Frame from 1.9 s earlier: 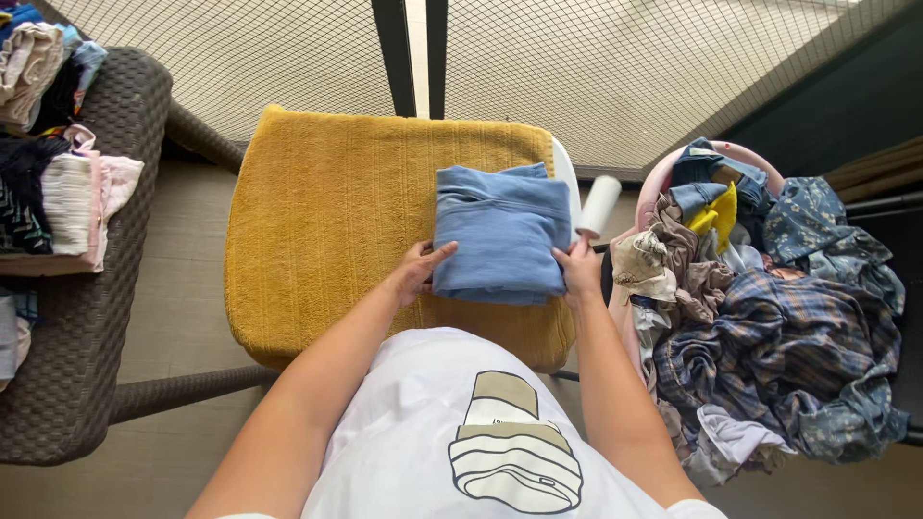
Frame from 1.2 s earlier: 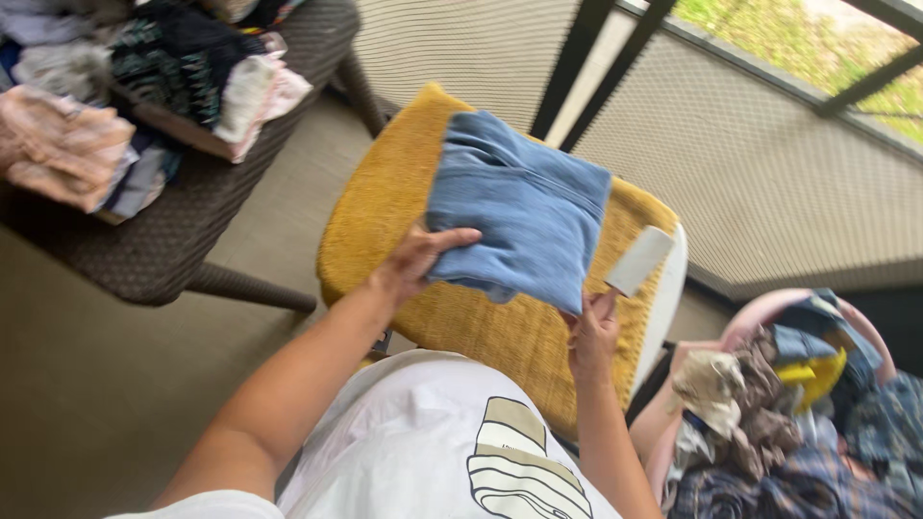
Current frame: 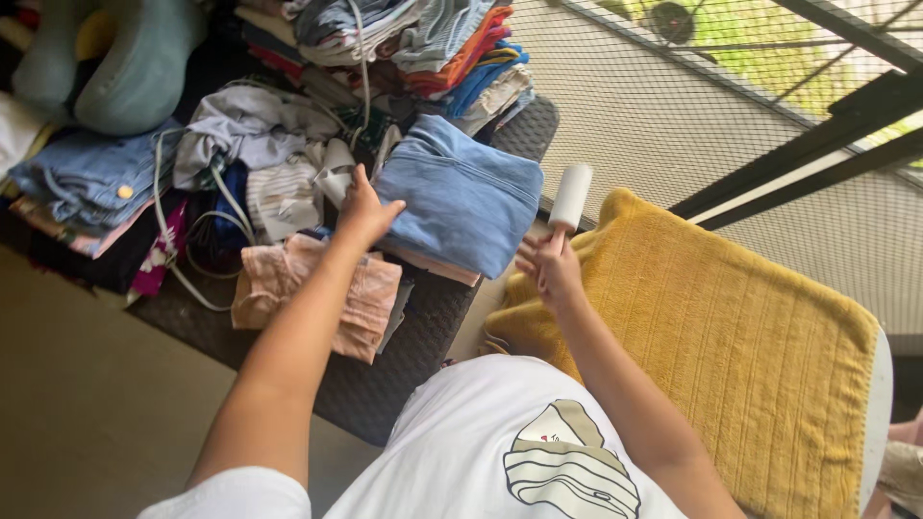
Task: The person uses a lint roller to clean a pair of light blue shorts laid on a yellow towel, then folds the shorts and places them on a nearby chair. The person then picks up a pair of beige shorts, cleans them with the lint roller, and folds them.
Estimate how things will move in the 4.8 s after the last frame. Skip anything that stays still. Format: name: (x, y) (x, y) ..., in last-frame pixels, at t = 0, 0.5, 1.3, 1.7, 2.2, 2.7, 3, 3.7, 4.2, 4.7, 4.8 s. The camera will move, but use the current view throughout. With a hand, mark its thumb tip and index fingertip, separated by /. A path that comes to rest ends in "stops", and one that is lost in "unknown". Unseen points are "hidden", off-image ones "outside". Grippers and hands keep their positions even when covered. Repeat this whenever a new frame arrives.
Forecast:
folded light blue shorts: (457, 195) (476, 207) (408, 192) stops
lint roller with pink handle: (567, 211) (633, 295) (847, 487) (819, 452) (879, 454) outside outside outside (860, 498) outside outside
yellow towel: (707, 353) (707, 353) (651, 367) (631, 361) (644, 369) (634, 365) (626, 358) (628, 351) (617, 328) stops
left hand: (404, 195)/(370, 160) (527, 231)/(513, 180) (534, 375)/(523, 336) (509, 362)/(503, 367) (546, 359)/(539, 367) (733, 409)/(717, 407) (659, 425)/(651, 411) (528, 430)/(515, 442) (644, 485)/(640, 467) outside outside
right hand: (533, 250)/(543, 237) (589, 328)/(602, 317) (774, 487)/(804, 487) (777, 473)/(792, 457) (832, 483)/(843, 469) outside outside outside (796, 502)/(811, 491) outside outside

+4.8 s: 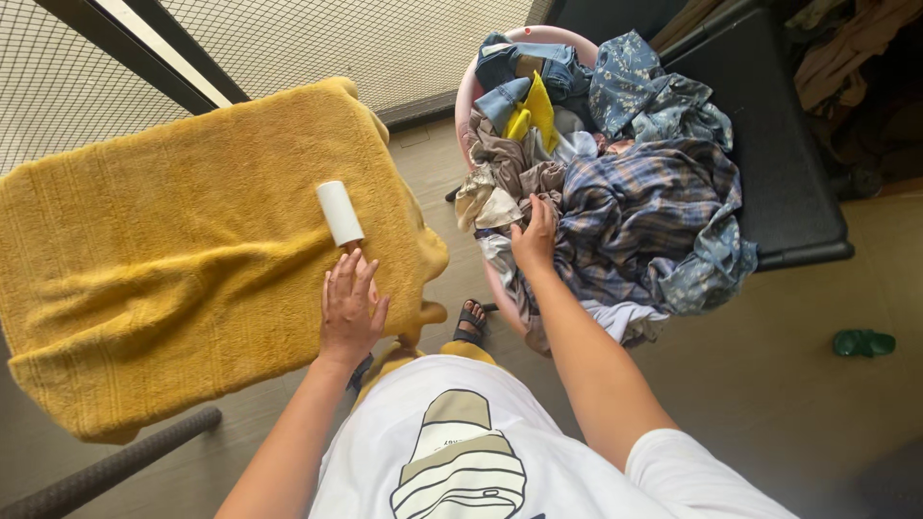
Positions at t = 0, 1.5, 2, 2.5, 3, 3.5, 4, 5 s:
mauve-brown pants: (519, 170) (720, 131) (525, 197) stops
beige shorts: hidden (528, 249) (532, 256) (525, 249) (527, 258) (490, 146) (74, 367) outside
left hand: (386, 299)/(373, 261) (552, 181)/(551, 165) (461, 263)/(456, 253) (457, 286)/(452, 275) (454, 280)/(450, 267) (480, 222)/(463, 180) (53, 298)/(92, 280) outside

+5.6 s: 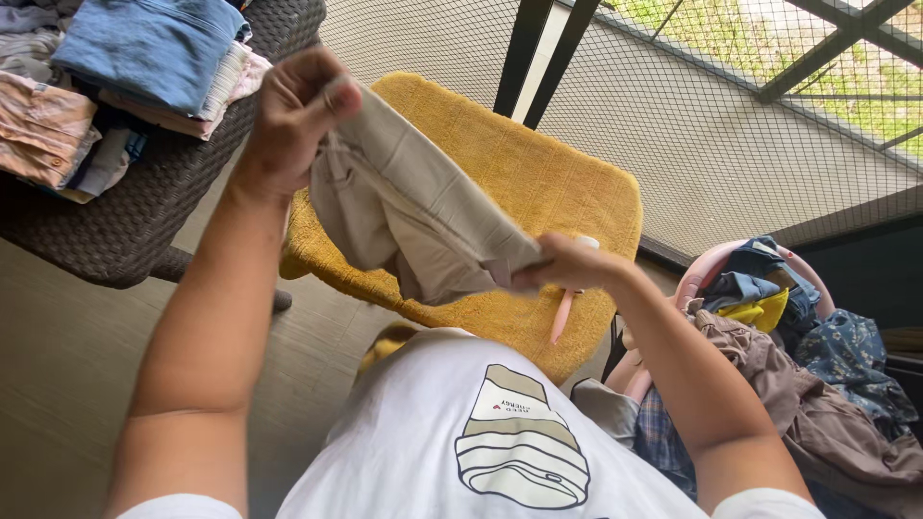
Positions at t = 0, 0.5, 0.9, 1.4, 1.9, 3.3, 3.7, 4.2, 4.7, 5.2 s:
lint roller with pink handle: (571, 285) (571, 285) (571, 285) (571, 285) (571, 285) (571, 285) (571, 285) (654, 313) (539, 273) (509, 270)
beige shorts: (411, 209) (439, 188) (472, 152) (490, 181) (450, 238) (564, 66) (470, 182) (472, 188) (476, 193) (481, 188)
left hand: (348, 95)/(342, 105) (385, 161)/(371, 130) (386, 141)/(405, 126) (425, 92)/(420, 92) (337, 190)/(348, 189) outside (377, 200)/(383, 194) (439, 278)/(446, 263) (425, 292)/(430, 289) (427, 286)/(432, 283)
right hand: (524, 274)/(522, 261) (537, 305)/(559, 282) (519, 251)/(574, 190) (609, 164)/(638, 182) (525, 298)/(544, 288) (687, 150)/(723, 159) (515, 306)/(539, 289) (617, 325)/(628, 318) (547, 305)/(547, 298) (525, 301)/(525, 293)

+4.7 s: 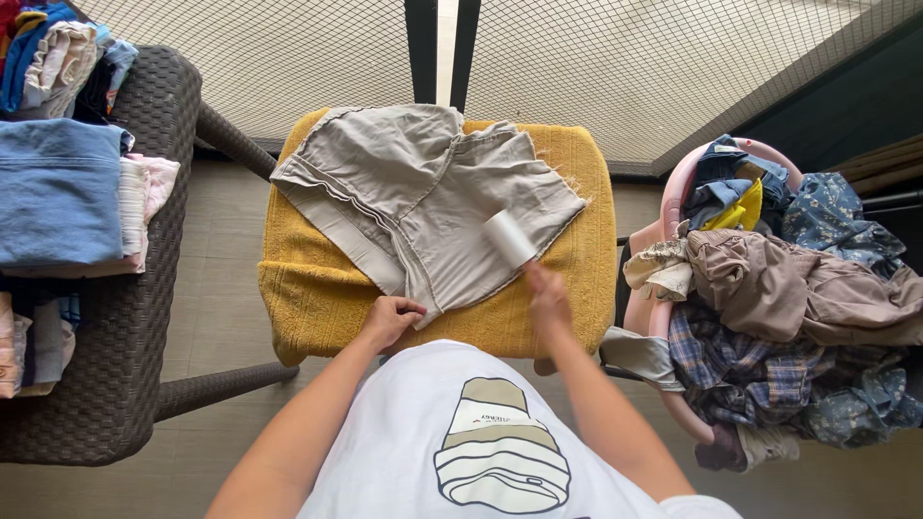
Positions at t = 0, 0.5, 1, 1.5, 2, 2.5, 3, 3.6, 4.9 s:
lint roller with pink handle: (521, 254) (494, 259) (615, 166) (496, 176) (465, 208) (588, 122) (503, 222) (578, 201) (641, 287)
beige shorts: (430, 202) (432, 196) (431, 197) (428, 191) (430, 185) (432, 188) (436, 200) (430, 200) (469, 223)
left hand: (420, 318)/(424, 312) (419, 313)/(424, 308) (418, 313)/(421, 309) (413, 312)/(416, 307) (414, 309)/(417, 305) (413, 310)/(417, 305) (418, 314)/(421, 307) (410, 267)/(393, 254) (364, 200)/(361, 194)
right hand: (541, 283)/(538, 275) (520, 290)/(516, 282) (610, 197)/(614, 192) (528, 215)/(518, 210) (506, 250)/(502, 250) (592, 159)/(588, 162) (535, 241)/(529, 250) (560, 225)/(583, 228) (597, 320)/(608, 323)

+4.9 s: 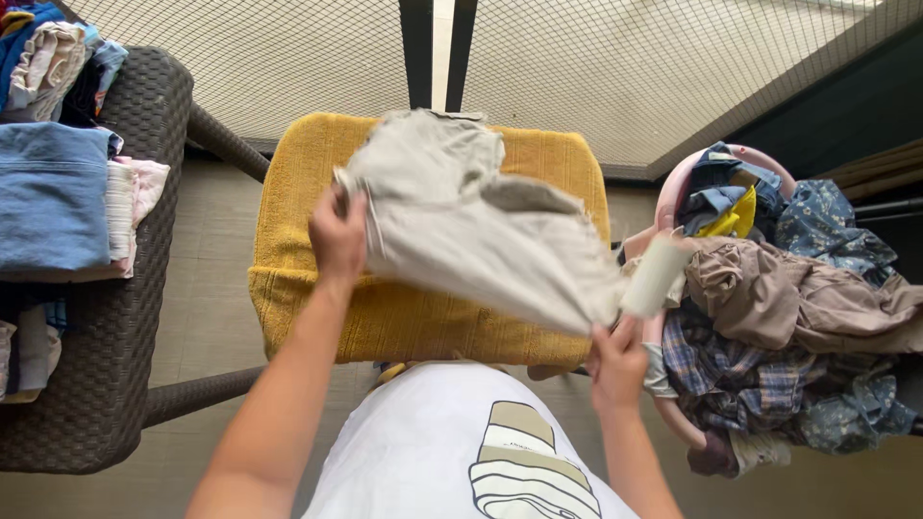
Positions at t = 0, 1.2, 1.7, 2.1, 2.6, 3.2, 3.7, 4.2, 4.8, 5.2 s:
lint roller with pink handle: (645, 294) (523, 169) (580, 90) (432, 214) (568, 150) (507, 172) (432, 253) (513, 189) (540, 164) (417, 240)
beige shorts: (469, 223) (449, 263) (451, 248) (452, 246) (451, 253) (447, 262) (456, 258) (453, 254) (451, 254) (450, 246)
left hand: (361, 199)/(359, 193) (374, 275)/(368, 281) (376, 274)/(367, 281) (362, 264)/(365, 286) (363, 266)/(362, 290) (366, 270)/(367, 290) (369, 270)/(368, 291) (369, 269)/(369, 288) (365, 269)/(362, 285) (351, 217)/(304, 201)
right hand: (596, 323)/(607, 326) (512, 207)/(520, 210) (555, 129)/(557, 139) (462, 245)/(451, 240) (553, 179)/(559, 173) (510, 193)/(510, 190) (453, 283)/(446, 266) (514, 229)/(514, 211) (540, 190)/(542, 187) (460, 265)/(443, 245)

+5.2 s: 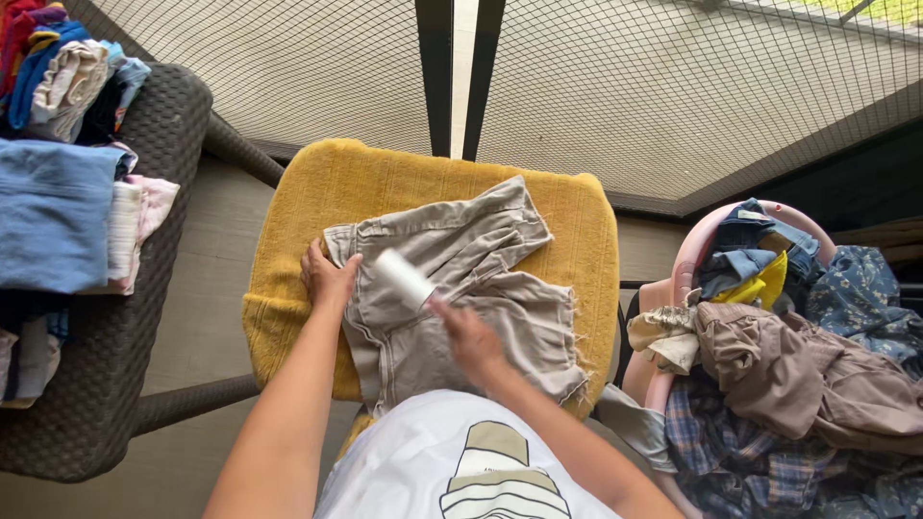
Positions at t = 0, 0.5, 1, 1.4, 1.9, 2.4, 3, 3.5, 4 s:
lint roller with pink handle: (418, 291) (579, 183) (511, 159) (688, 2) (546, 369) (588, 314) (448, 374) (556, 365) (601, 394)
beige shorts: (454, 296) (457, 305) (437, 274) (466, 19) (460, 257) (458, 271) stops
left hand: (359, 259)/(316, 239) (373, 234)/(350, 222) (330, 160)/(335, 159) outside (359, 340)/(356, 333) (368, 334)/(348, 309) (368, 361)/(378, 354) (376, 353)/(382, 345) (374, 352)/(379, 343)
right hand: (459, 321)/(444, 299) (562, 223)/(565, 219) (532, 174)/(528, 180) (675, 18)/(672, 26) (562, 374)/(560, 358) (563, 352)/(567, 357) (467, 404)/(469, 389) (542, 400)/(553, 379) (579, 419)/(591, 406)

